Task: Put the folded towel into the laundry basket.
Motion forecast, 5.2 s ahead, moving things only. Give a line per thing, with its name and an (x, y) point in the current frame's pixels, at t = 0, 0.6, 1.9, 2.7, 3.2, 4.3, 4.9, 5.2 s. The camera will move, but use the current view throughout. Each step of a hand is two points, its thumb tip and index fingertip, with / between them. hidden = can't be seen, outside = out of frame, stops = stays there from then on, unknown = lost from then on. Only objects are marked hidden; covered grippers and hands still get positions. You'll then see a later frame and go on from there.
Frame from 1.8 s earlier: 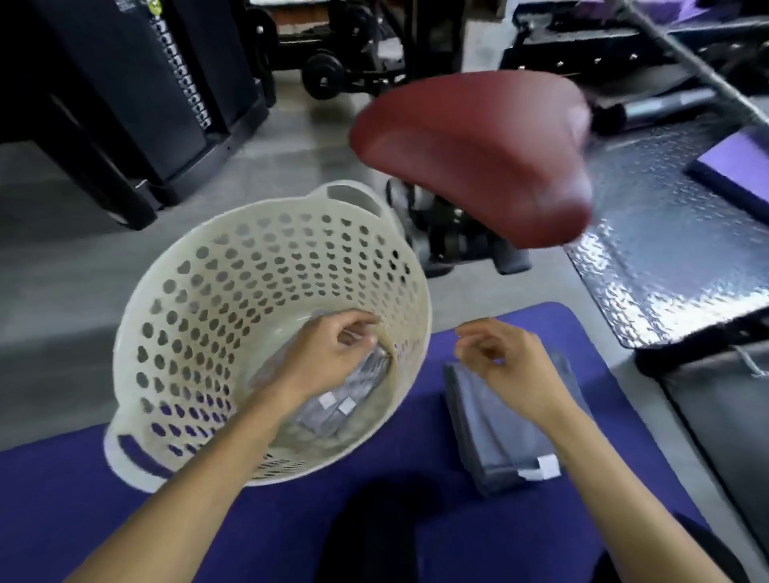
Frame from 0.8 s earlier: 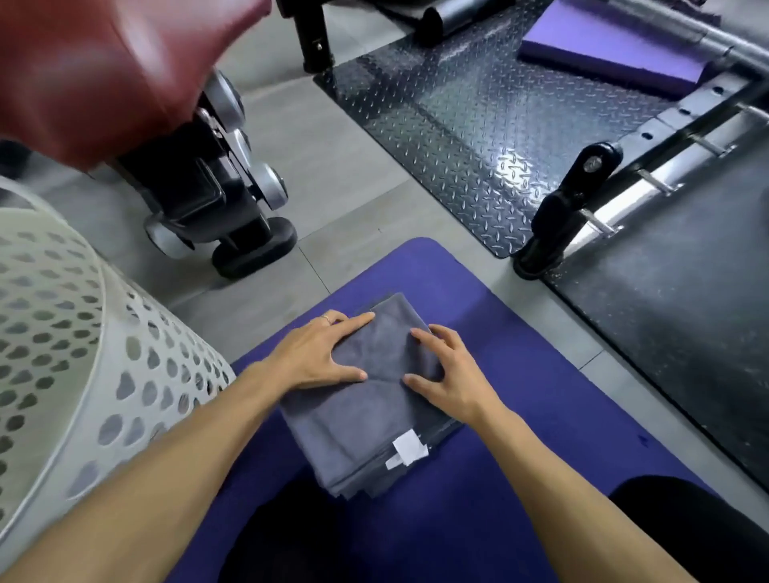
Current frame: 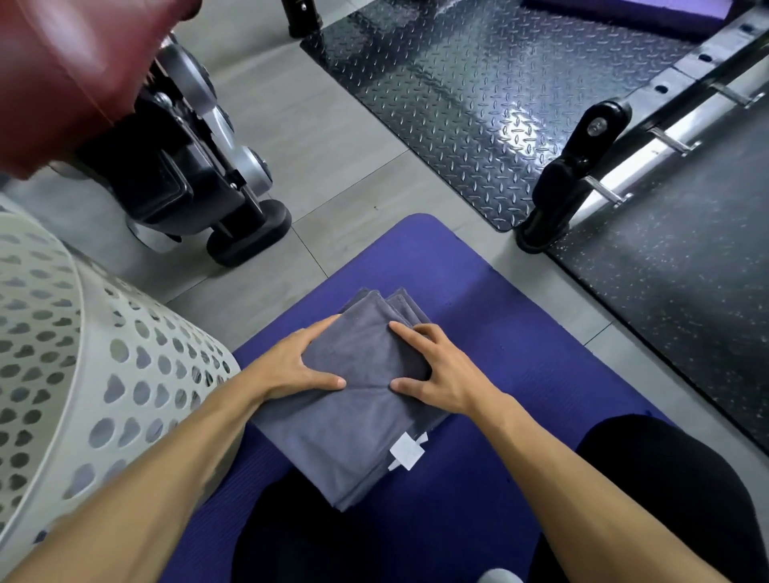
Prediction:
stack of folded gray towels: (354, 397) (358, 397) outside (105, 428) (21, 488) stops
stack of folded gray towels: hidden hidden (295, 414) (295, 414) (295, 414) (384, 387) (375, 396) (373, 398)
left hand: (348, 383)/(347, 313) (344, 368)/(348, 324) outside (82, 455)/(74, 406) outside (381, 366)/(374, 306) (368, 387)/(374, 329) (367, 380)/(372, 326)
right hand: (391, 380)/(393, 319) (394, 376)/(385, 327) outside (117, 388)/(109, 371) (155, 356)/(129, 352) (423, 376)/(433, 322) (412, 390)/(410, 343) (409, 395)/(405, 343)

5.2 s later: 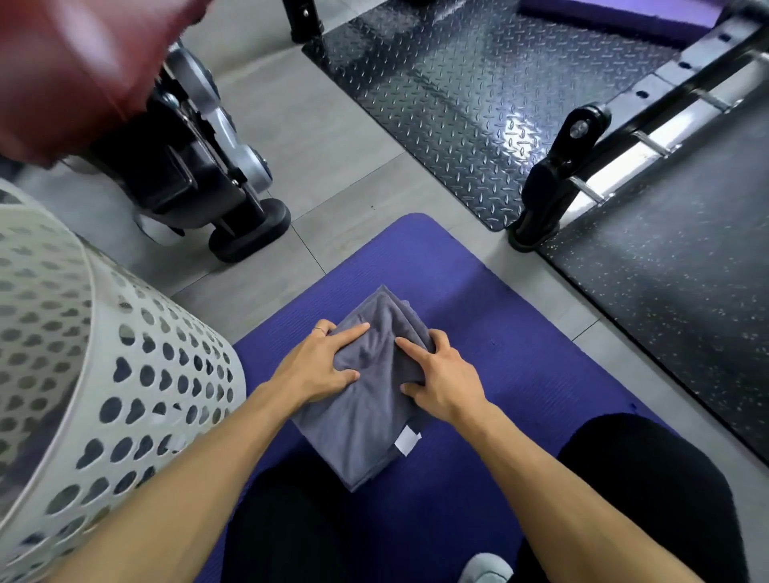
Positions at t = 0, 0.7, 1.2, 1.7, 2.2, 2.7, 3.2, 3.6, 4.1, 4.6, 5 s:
stack of folded gray towels: (367, 387) (362, 411) (349, 404) (323, 387) outside outside (64, 424) (74, 424) (55, 400) stops
left hand: (361, 369)/(366, 319) (344, 398)/(346, 346) (334, 391)/(332, 342) (310, 361)/(309, 299) outside outside (55, 431)/(27, 381) (68, 430)/(36, 384) outside/(2, 347) (299, 336)/(301, 321) (367, 364)/(365, 337)
right hand: (401, 384)/(397, 335) (398, 395)/(381, 356) (375, 391)/(361, 345) (363, 370)/(352, 308) (68, 375)/(20, 249) outside (99, 386)/(78, 339) (63, 382)/(62, 352) (172, 337)/(147, 331) (392, 345)/(388, 341) (416, 361)/(415, 340)

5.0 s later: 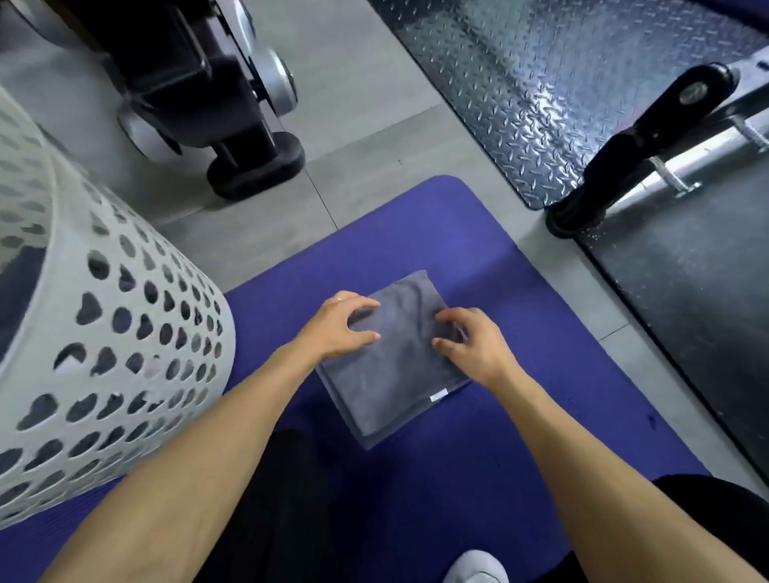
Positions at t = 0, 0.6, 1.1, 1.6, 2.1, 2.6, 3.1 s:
folded gray towel: (394, 357) (391, 361) (277, 273) outside outside (12, 345) (5, 359)
left hand: (379, 337)/(378, 307) (375, 353)/(383, 307) (220, 283)/(207, 160) outside outside outside outside
right hand: (435, 342)/(436, 318) (427, 364)/(428, 311) (322, 289)/(316, 158) outside outside outside/(50, 293) outside/(41, 295)

